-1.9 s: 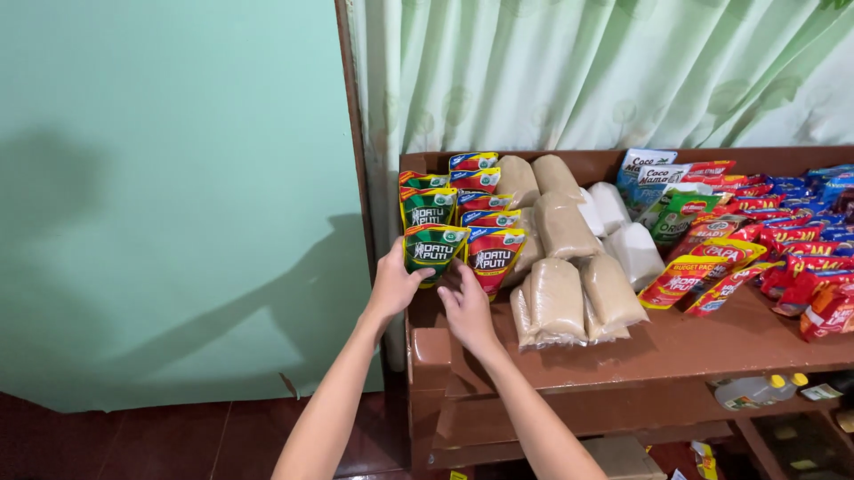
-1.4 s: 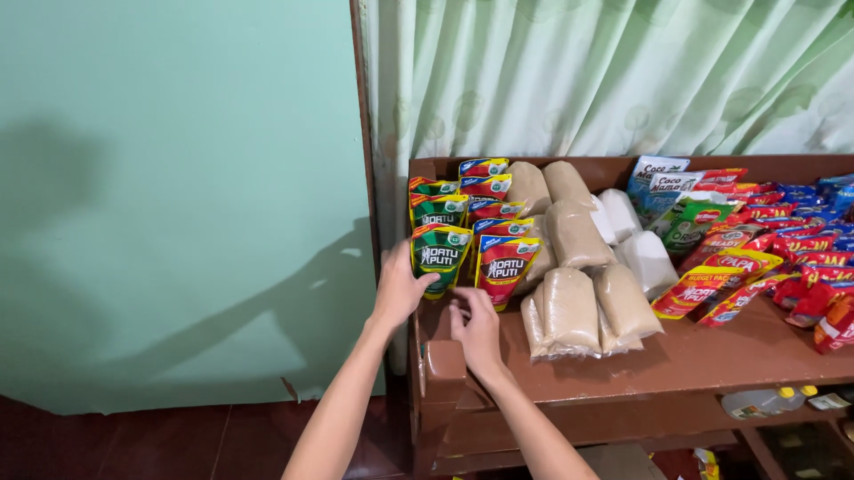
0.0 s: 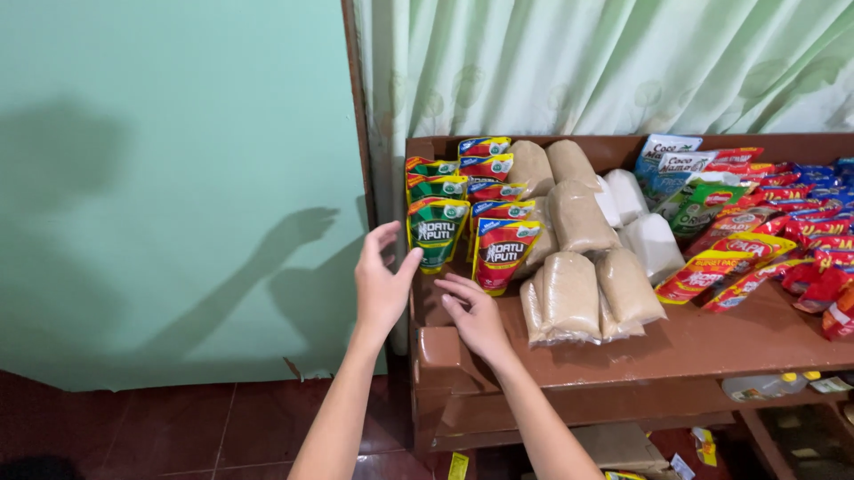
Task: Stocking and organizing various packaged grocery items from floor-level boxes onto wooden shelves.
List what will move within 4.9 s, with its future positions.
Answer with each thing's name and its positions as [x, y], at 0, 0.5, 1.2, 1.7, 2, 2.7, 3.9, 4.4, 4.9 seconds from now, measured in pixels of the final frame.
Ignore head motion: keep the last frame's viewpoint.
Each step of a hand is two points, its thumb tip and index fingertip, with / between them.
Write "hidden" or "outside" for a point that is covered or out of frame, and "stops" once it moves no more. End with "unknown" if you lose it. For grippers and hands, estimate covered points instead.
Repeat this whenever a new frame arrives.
green Datu Puti pouch: hidden hidden [613, 468] [613, 468] [613, 468] outside outside outside [678, 441]
left hand: [421, 253]/[395, 224] [618, 392]/[616, 373] outside outside outside outside [692, 466]/[692, 476] [733, 442]/[743, 467] [688, 397]/[695, 423]
right hand: [446, 300]/[438, 281] [604, 387]/[592, 367] outside outside outside outside outside outside [682, 471]/[687, 437]

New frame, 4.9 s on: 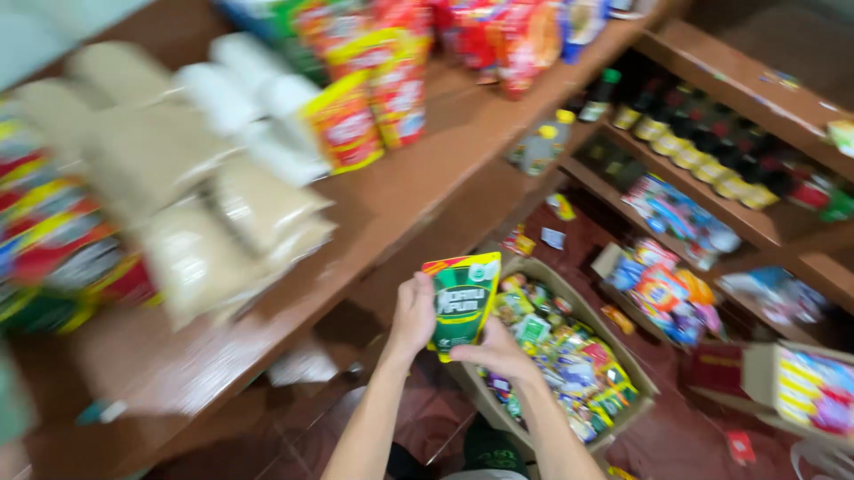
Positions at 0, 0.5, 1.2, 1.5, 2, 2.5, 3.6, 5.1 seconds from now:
green Datu Puti pouch: [460, 304] [293, 329] [19, 327] [74, 325] [80, 305] [77, 307] [60, 314] hidden
left hand: [420, 275]/[453, 287] [197, 429]/[133, 370] outside outside [10, 373]/outside [56, 383]/outside [19, 388]/outside [527, 371]/[543, 366]
right hand: [451, 354]/[454, 304] [291, 354]/[289, 321] [35, 407]/[36, 350] [81, 379]/[64, 339] [89, 354]/[80, 312] [108, 371]/[89, 322] [93, 381]/[70, 363] [563, 400]/[561, 399]

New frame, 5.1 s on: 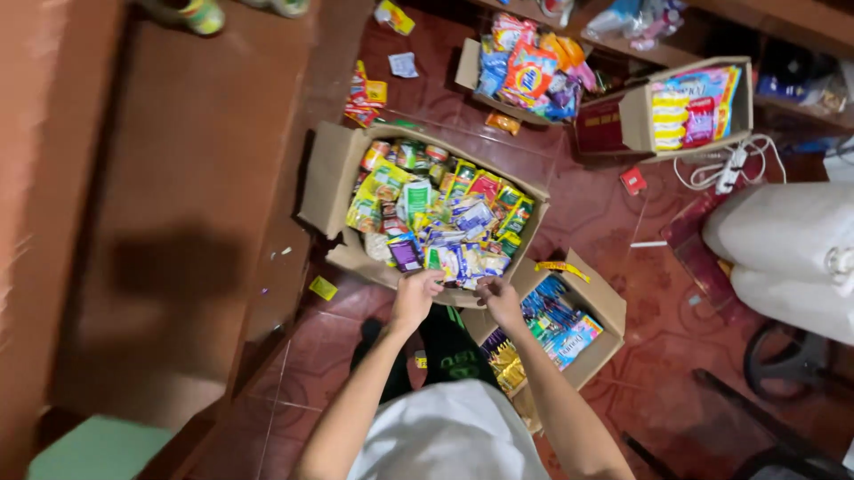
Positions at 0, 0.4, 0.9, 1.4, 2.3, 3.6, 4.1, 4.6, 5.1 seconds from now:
small green Datu Puti budget pouch: [504, 203] [504, 203] [512, 203] [534, 213] [445, 229] [430, 237] [425, 230] [415, 215] [318, 277]
bunch of white, blue and yellow sachets: [470, 261] [470, 261] [470, 261] [470, 261] [470, 261] [469, 258] [458, 206] [453, 197] hidden
left hand: [430, 287]/[444, 273] [432, 257]/[448, 240] [449, 247]/[457, 231] [475, 240]/[474, 229] [445, 204]/[448, 209] [429, 211]/[431, 213] [419, 206]/[423, 207] [393, 202]/[406, 200] [286, 350]/[274, 337]
right hand: [479, 285]/[478, 282] [487, 265]/[486, 261] [510, 206]/[525, 189] [543, 220]/[546, 222] [441, 251]/[443, 229] [481, 259]/[491, 252] [452, 211]/[456, 190] [421, 238]/[420, 210] [339, 271]/[315, 255]

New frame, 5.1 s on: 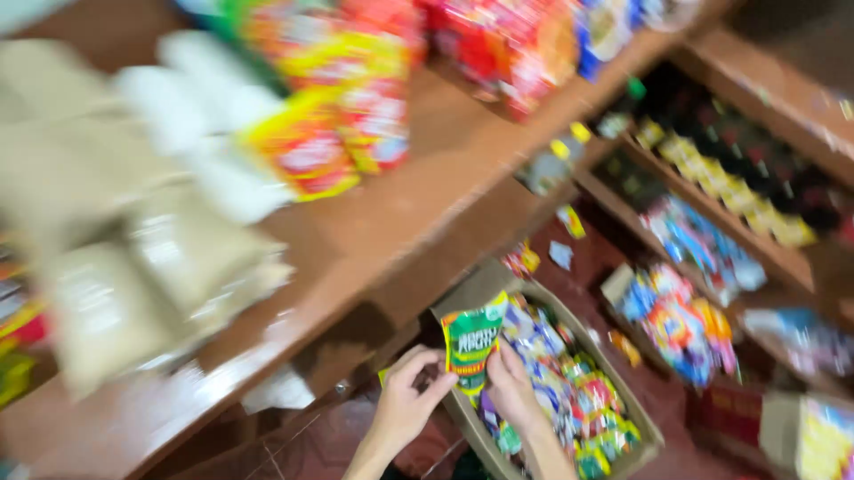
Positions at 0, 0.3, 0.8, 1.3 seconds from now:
small green Datu Puti budget pouch: [474, 347] [324, 387] outside outside
left hand: [450, 374]/[447, 361] [269, 454]/[257, 434] outside outside
right hand: [493, 352]/[478, 332] [366, 374]/[349, 343] outside [3, 383]/outside

